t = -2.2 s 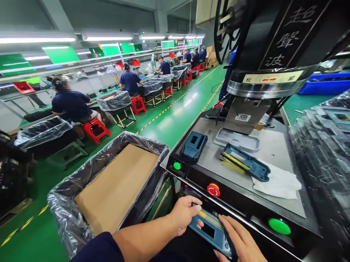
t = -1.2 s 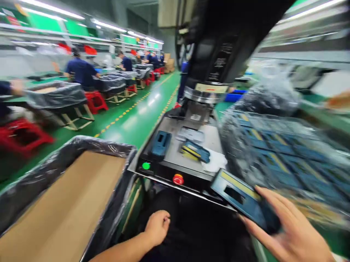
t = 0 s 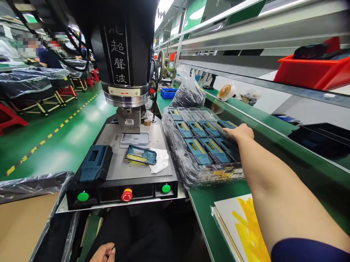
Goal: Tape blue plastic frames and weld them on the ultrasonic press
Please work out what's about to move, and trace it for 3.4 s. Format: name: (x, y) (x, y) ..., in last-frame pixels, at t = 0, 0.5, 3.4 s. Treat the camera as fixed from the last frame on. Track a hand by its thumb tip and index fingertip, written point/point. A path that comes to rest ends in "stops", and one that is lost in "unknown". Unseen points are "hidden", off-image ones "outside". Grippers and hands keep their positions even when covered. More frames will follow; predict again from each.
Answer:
blue plastic frame: (141, 155) (141, 155) (133, 242)
yellow tape strip: (137, 159) (137, 159) (127, 258)
right hand: (222, 125)/(241, 129) (229, 129)/(236, 133) (144, 242)/(142, 212)

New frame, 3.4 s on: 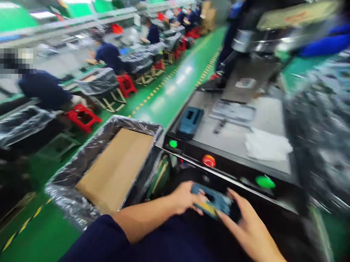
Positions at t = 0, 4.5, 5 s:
blue plastic frame: (214, 202) (206, 182) (203, 181)
yellow tape strip: (207, 208) hidden (208, 186)
left hand: (210, 201)/(203, 193) (198, 183)/(196, 180) (187, 170)/(195, 179)

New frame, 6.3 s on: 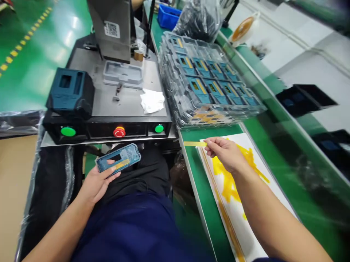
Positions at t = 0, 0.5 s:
yellow tape strip: (195, 144) (232, 148)
right hand: (204, 140)/(204, 143) (233, 149)/(234, 149)

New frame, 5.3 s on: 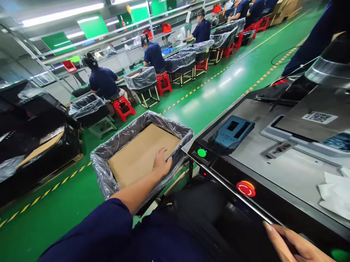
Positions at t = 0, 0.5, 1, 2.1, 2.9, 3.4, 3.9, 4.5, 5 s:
blue plastic frame: (331, 138) (331, 138) (331, 138) (331, 138) (334, 126) (327, 137) (318, 151) (229, 217) (228, 229)
blue plastic frame: (234, 130) (234, 130) (234, 130) (245, 132) (212, 224) (203, 223) (196, 221) (223, 235) (223, 235)

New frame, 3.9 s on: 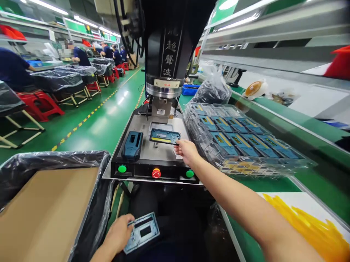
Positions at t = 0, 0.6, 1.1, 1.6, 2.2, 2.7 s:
blue plastic frame: (165, 136) (156, 200) (159, 209) (159, 214) (155, 211) (155, 215)
blue plastic frame: (142, 232) (152, 221) stops
left hand: (133, 225)/(136, 223) (151, 211)/(149, 201) (153, 202)/(150, 204) (153, 205)/(150, 205) (145, 203)/(144, 195) (148, 200)/(146, 199)
right hand: (175, 139)/(175, 143) (168, 189)/(164, 187) (163, 201)/(164, 199) (162, 202)/(164, 202) (163, 198)/(158, 199) (169, 232)/(160, 205)

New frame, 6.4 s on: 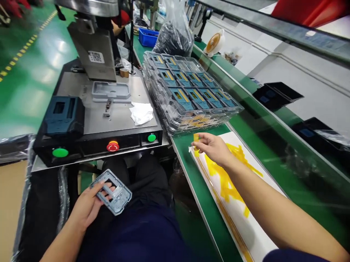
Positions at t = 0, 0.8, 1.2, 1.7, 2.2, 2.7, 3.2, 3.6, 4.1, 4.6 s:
blue plastic frame: (112, 191) (122, 186) (129, 185) (126, 184) (125, 184) (121, 176) (118, 169) (110, 103) (101, 85) (103, 86)
yellow tape strip: (196, 140) (119, 182) (119, 182) (118, 183) (119, 183) (118, 180) (119, 174) (118, 110) (109, 90) (109, 91)
left hand: (106, 184)/(107, 180) (105, 172)/(119, 175) (111, 170)/(130, 173) (108, 171)/(126, 170) (109, 171)/(124, 170) (104, 170)/(117, 167) (98, 171)/(115, 167) (108, 179)/(117, 178) (102, 179)/(113, 177) (103, 177)/(113, 176)
right hand: (192, 143)/(193, 138) (132, 188)/(125, 188) (132, 191)/(124, 195) (129, 194)/(124, 196) (131, 191)/(124, 192) (128, 191)/(124, 169) (134, 176)/(125, 160) (127, 114)/(125, 99) (117, 93)/(116, 85) (116, 94)/(115, 87)

